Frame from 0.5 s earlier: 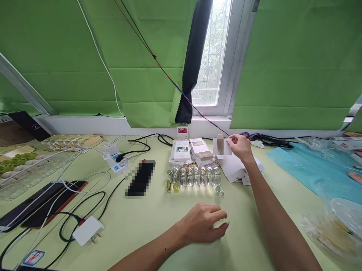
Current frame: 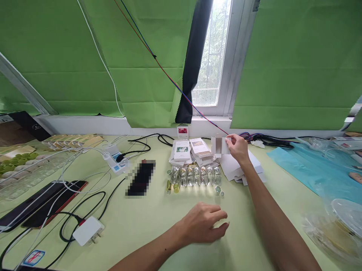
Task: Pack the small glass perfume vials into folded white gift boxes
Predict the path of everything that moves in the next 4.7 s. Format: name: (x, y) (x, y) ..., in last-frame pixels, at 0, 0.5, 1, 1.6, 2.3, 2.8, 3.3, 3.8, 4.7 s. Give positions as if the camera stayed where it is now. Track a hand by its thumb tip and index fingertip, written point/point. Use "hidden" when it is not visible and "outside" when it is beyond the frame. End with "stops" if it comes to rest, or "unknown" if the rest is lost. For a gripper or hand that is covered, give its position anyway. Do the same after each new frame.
right hand: (226, 139)/(225, 139) (227, 139)/(226, 138) (227, 140)/(227, 140) (229, 141)/(229, 141) (232, 140)/(231, 140) (234, 139)/(235, 140) (232, 138)/(235, 140) (231, 137)/(235, 140) (223, 140)/(223, 140)

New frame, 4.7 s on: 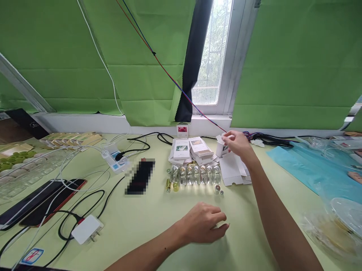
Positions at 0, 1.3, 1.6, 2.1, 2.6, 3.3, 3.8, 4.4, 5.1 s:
white gift box with yellow flower picture: (199, 145) (199, 145) (201, 148) (203, 149) (207, 148) (209, 152) (203, 166) (207, 186) (211, 188)
left hand: (226, 226)/(218, 228) (226, 225)/(217, 229) (226, 225)/(217, 229) (225, 225)/(217, 229) (224, 220)/(218, 225) (213, 205)/(215, 213) (201, 189)/(197, 186) (208, 198)/(192, 171) (212, 204)/(201, 169)
right hand: (223, 139)/(223, 139) (216, 159)/(210, 157) (217, 159)/(213, 157) (219, 156)/(217, 154) (224, 143)/(223, 142) (226, 141)/(227, 141) (229, 148)/(229, 148) (230, 161)/(227, 164) (227, 164)/(221, 168)

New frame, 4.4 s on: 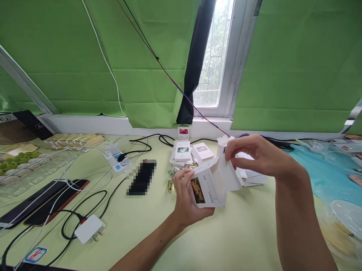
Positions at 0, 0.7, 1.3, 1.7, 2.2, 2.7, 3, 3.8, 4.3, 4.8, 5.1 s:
white gift box with yellow flower picture: (208, 186) (212, 188) (209, 182) (205, 180) (201, 176) (201, 177) (201, 176) (207, 180) (206, 181) (206, 182) (216, 187)
left hand: (209, 199)/(194, 172) (213, 205)/(202, 170) (216, 196)/(201, 172) (215, 193)/(197, 170) (213, 189)/(194, 169) (214, 189)/(194, 170) (215, 190)/(194, 170) (214, 190)/(200, 172) (213, 190)/(200, 176) (215, 193)/(200, 177) (211, 190)/(201, 174)
right hand: (231, 162)/(228, 165) (228, 165)/(222, 169) (219, 162)/(210, 161) (214, 163)/(206, 159) (211, 177)/(201, 150) (209, 176)/(200, 150) (212, 170)/(200, 152) (218, 159)/(205, 151) (217, 160)/(204, 154) stops

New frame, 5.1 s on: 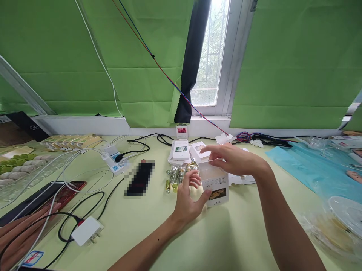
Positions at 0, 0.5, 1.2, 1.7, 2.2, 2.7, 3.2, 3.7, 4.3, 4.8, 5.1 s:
white gift box with yellow flower picture: (214, 186) (210, 195) (208, 196) (206, 194) (206, 195) (207, 195) (204, 193) (204, 192) (206, 195) (207, 197) (207, 197)
left hand: (209, 189)/(199, 173) (205, 187)/(196, 172) (201, 185)/(195, 173) (198, 181)/(191, 173) (199, 181)/(193, 174) (199, 182)/(193, 174) (195, 176)/(189, 171) (195, 176)/(185, 171) (197, 178)/(188, 167) (199, 181)/(190, 169) (200, 182)/(192, 169)
right hand: (212, 160)/(200, 155) (208, 163)/(198, 159) (206, 165)/(197, 160) (212, 164)/(199, 157) (212, 166)/(199, 158) (212, 166)/(199, 158) (207, 165)/(199, 161) (207, 161)/(201, 165) (206, 167)/(210, 172) (207, 168)/(210, 173) (205, 169)/(203, 171)

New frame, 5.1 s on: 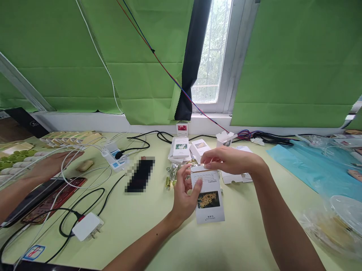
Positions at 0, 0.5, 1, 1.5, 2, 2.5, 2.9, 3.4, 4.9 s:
right hand: (206, 166)/(203, 169) (206, 168)/(198, 167) (208, 169)/(199, 170) (209, 170)/(200, 173) (208, 168)/(200, 173) (210, 178)/(201, 166) (211, 179)/(201, 167) (211, 178)/(200, 167) (206, 175)/(195, 163)

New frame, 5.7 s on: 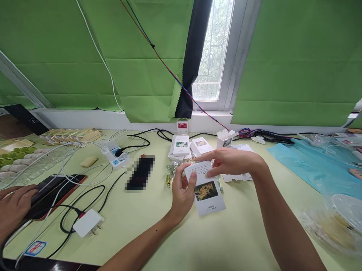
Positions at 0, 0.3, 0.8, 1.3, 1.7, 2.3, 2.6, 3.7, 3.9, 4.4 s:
white gift box with yellow flower picture: (205, 188) (205, 188) (205, 188) (206, 188) (206, 172) (199, 173) (200, 169) (206, 176) (207, 177) (213, 181)
left hand: (194, 173)/(191, 166) (194, 173)/(191, 167) (194, 173)/(191, 166) (188, 170)/(191, 161) (198, 174)/(191, 159) (203, 182)/(193, 167) (199, 175)/(192, 168) (201, 173)/(187, 160) (203, 175)/(188, 160) (210, 188)/(202, 168)
right hand: (207, 177)/(194, 162) (207, 177)/(194, 162) (208, 176)/(195, 161) (205, 166)/(196, 161) (208, 149)/(207, 157) (206, 159)/(214, 167) (207, 158)/(208, 165) (209, 153)/(204, 150) (210, 153)/(206, 151) (212, 155)/(212, 159)

